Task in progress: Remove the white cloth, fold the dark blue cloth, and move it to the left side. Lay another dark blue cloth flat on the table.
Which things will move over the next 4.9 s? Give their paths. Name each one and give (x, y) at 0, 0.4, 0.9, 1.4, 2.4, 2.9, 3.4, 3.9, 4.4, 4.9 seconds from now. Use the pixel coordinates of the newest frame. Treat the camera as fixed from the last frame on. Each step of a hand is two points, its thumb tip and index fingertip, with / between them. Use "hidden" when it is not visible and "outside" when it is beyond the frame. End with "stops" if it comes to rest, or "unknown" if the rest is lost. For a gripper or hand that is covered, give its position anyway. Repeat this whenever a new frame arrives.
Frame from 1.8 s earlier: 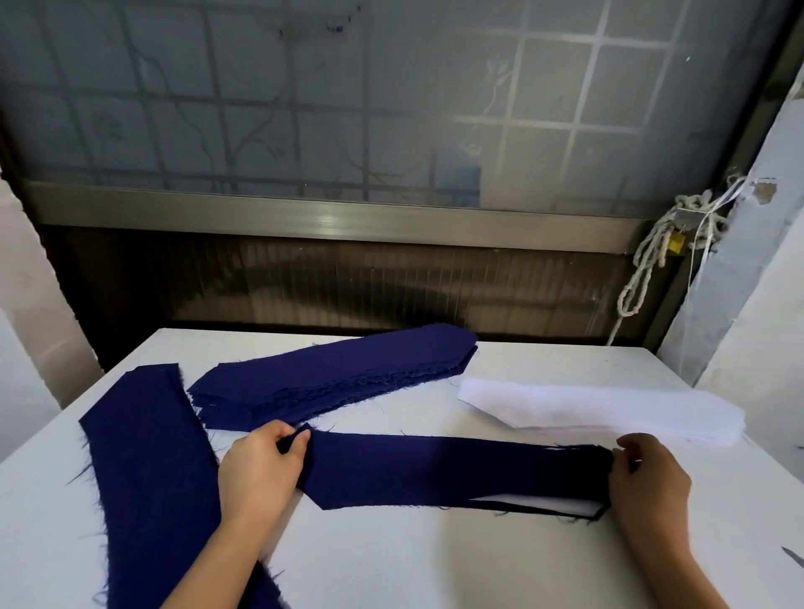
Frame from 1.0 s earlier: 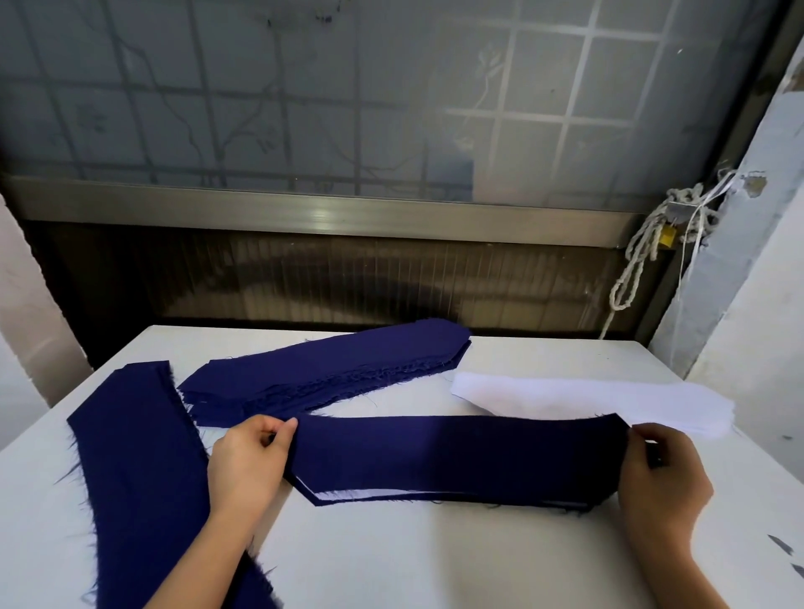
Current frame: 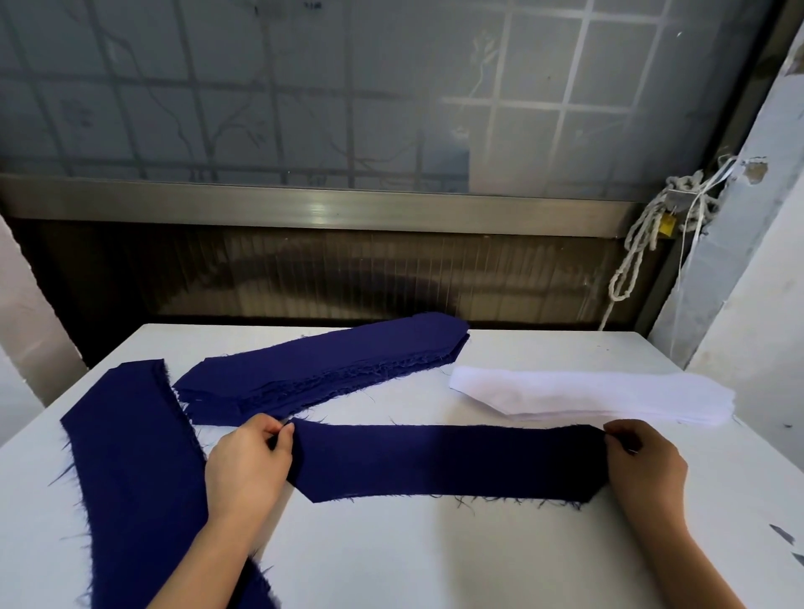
dark blue cloth piece: (446, 462) (446, 462) (445, 463) (438, 462) (185, 510) (174, 515) stops
dark blue cloth piece: (324, 354) (324, 354) (324, 354) (324, 354) (324, 354) (324, 354) (338, 351) (340, 350) (338, 351) (346, 348)
left hand: (284, 422)/(283, 435) (291, 428)/(267, 437) (291, 442)/(279, 418) (274, 443)/(285, 441) (159, 387)/(142, 340) (157, 378)/(163, 326) (234, 372)/(230, 373) (264, 386)/(268, 389) (254, 376)/(233, 343) (249, 340)/(251, 355)
right hand: (613, 441)/(605, 428) (604, 440)/(626, 461) (584, 441)/(606, 448) (577, 460)/(581, 451) unknown

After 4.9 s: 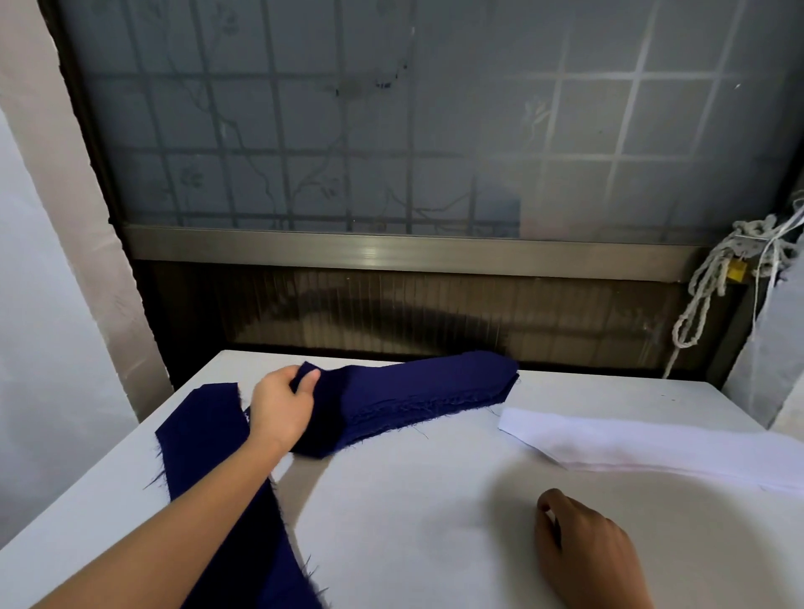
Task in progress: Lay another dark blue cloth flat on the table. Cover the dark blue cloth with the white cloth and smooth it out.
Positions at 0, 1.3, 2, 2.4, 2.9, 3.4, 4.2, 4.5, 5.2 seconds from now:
dark blue cloth piece: (400, 383) (447, 476) (494, 504) (493, 502) (490, 528) stops
white cloth piece: (660, 446) (660, 446) (660, 446) (654, 444) (654, 444) (661, 444) (661, 443) (564, 474) (503, 493)
left hand: (313, 371)/(314, 385) (330, 447)/(349, 437) (344, 446)/(337, 434) (345, 449)/(343, 437) (348, 453)/(356, 449) (345, 452)/(355, 448) (350, 452)/(359, 450) (361, 437)/(378, 484) (377, 482)/(372, 491)
right hand: (537, 512)/(538, 513) (579, 488)/(568, 475) (676, 502)/(685, 475) (585, 443)/(580, 431) (568, 429)/(563, 432) (590, 426)/(587, 441) (575, 418)/(569, 435) (472, 472)/(459, 470) (499, 453)/(505, 437)

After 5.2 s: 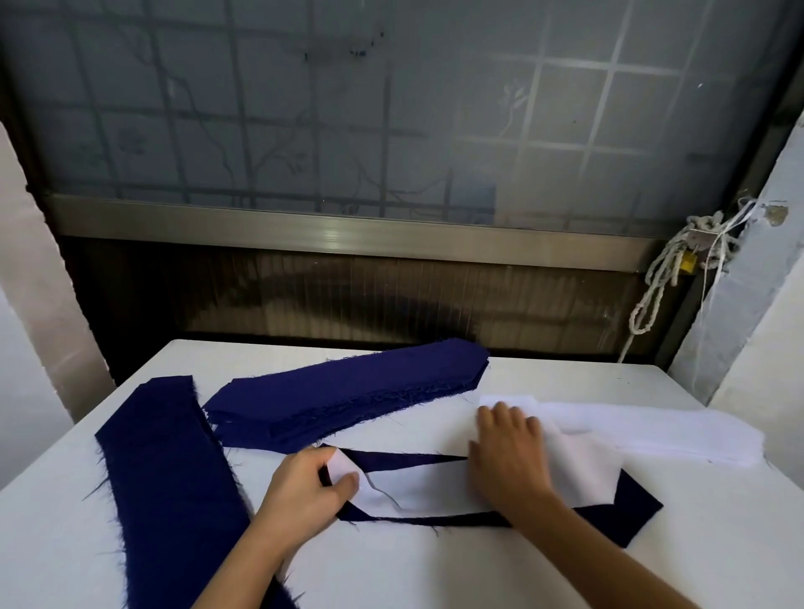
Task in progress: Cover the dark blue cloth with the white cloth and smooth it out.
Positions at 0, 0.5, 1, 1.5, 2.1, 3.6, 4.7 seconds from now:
white cloth piece: (484, 481) (489, 484) (510, 483) (463, 464) (469, 446) (471, 484) (474, 497)
left hand: (353, 476)/(348, 486) (352, 481)/(344, 489) (349, 452)/(349, 458) (325, 436)/(329, 435) (307, 428)/(310, 435) (324, 444)/(322, 460) (315, 457)/(324, 460)
right hand: (475, 440)/(480, 424) (583, 405)/(574, 402) (408, 465)/(394, 418) (549, 455)/(522, 431) (645, 414)/(642, 399) (637, 483)/(639, 460) (653, 493)/(653, 475)

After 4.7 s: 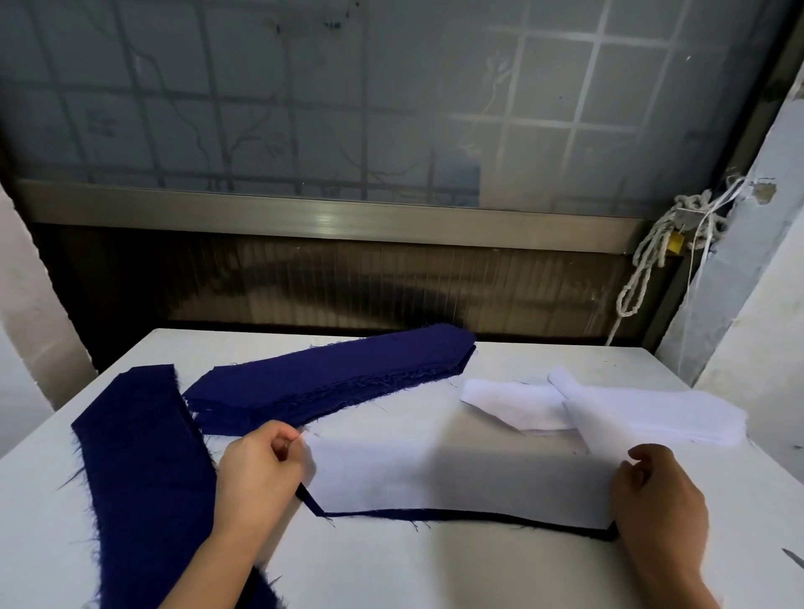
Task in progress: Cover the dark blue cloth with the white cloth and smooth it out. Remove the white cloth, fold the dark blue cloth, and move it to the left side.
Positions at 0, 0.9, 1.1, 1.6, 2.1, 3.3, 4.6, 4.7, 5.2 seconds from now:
white cloth piece: (619, 413) (619, 413) (619, 413) (619, 413) (619, 413) (619, 413) (591, 406) (571, 403) (499, 425)
dark blue cloth piece: (333, 367) (333, 367) (333, 367) (333, 367) (344, 366) (339, 374) (347, 380) stops
left hand: (295, 443)/(304, 445) (295, 445)/(289, 465) (292, 446)/(289, 464) (280, 461)/(284, 433) (242, 378)/(231, 383) (298, 452)/(320, 416) (282, 419)/(283, 399) (319, 420)/(321, 402) (476, 470)/(450, 404)
right hand: (633, 472)/(633, 454) (627, 486)/(620, 473) (626, 487)/(618, 477) (627, 502)/(619, 478) (606, 491)/(609, 481) (524, 462)/(524, 441) (593, 397)/(589, 395) (573, 385)/(568, 384) (474, 440)/(458, 413)

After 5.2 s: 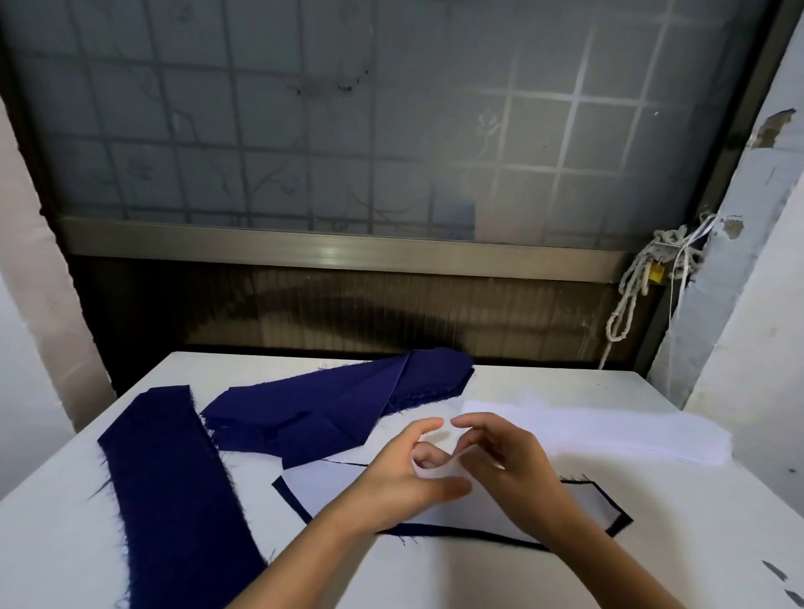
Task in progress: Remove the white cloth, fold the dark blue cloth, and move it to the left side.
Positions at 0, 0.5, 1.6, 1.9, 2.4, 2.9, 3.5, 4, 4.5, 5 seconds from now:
white cloth piece: (492, 439) (476, 461) (472, 456) (438, 458) (454, 458) (451, 498) (451, 495) (443, 501) stops
left hand: (471, 480)/(448, 421) (389, 477)/(405, 473) (361, 468)/(364, 470) (316, 450)/(299, 419) (298, 437)/(303, 444) (306, 468)/(290, 494) (288, 472)/(281, 447) (328, 440)/(312, 399) (311, 422)/(304, 398) (308, 418)/(308, 404)
right hand: (469, 453)/(454, 428) (476, 497)/(461, 491) (419, 477)/(442, 478) (508, 448)/(500, 449) (611, 446)/(607, 428) (598, 501)/(594, 480) (604, 509)/(603, 485) (593, 514)/(594, 492) (594, 521)/(593, 494) (596, 524)/(594, 495)

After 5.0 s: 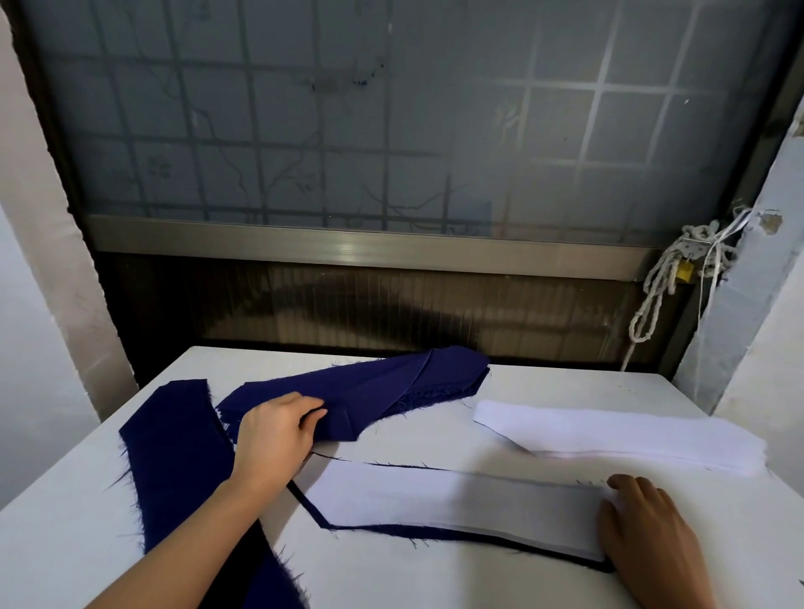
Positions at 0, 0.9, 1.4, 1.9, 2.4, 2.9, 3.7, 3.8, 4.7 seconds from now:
dark blue cloth piece: (369, 393) (424, 434) (436, 444) (457, 476) (453, 490) (459, 502) stops
left hand: (320, 415)/(320, 401) (349, 420)/(368, 404) (289, 413)/(286, 408) (307, 441)/(316, 447) (314, 453)/(318, 456) (313, 464)/(320, 464) (305, 458)/(311, 463) (303, 455)/(311, 459) (326, 460)/(299, 462)
right hand: (615, 533)/(614, 502) (427, 452)/(418, 451) (594, 462)/(594, 452) (629, 492)/(626, 448) (605, 485)/(599, 479) (635, 504)/(630, 482) (643, 515)/(627, 489) (645, 516)/(627, 488) (603, 495)/(622, 513)

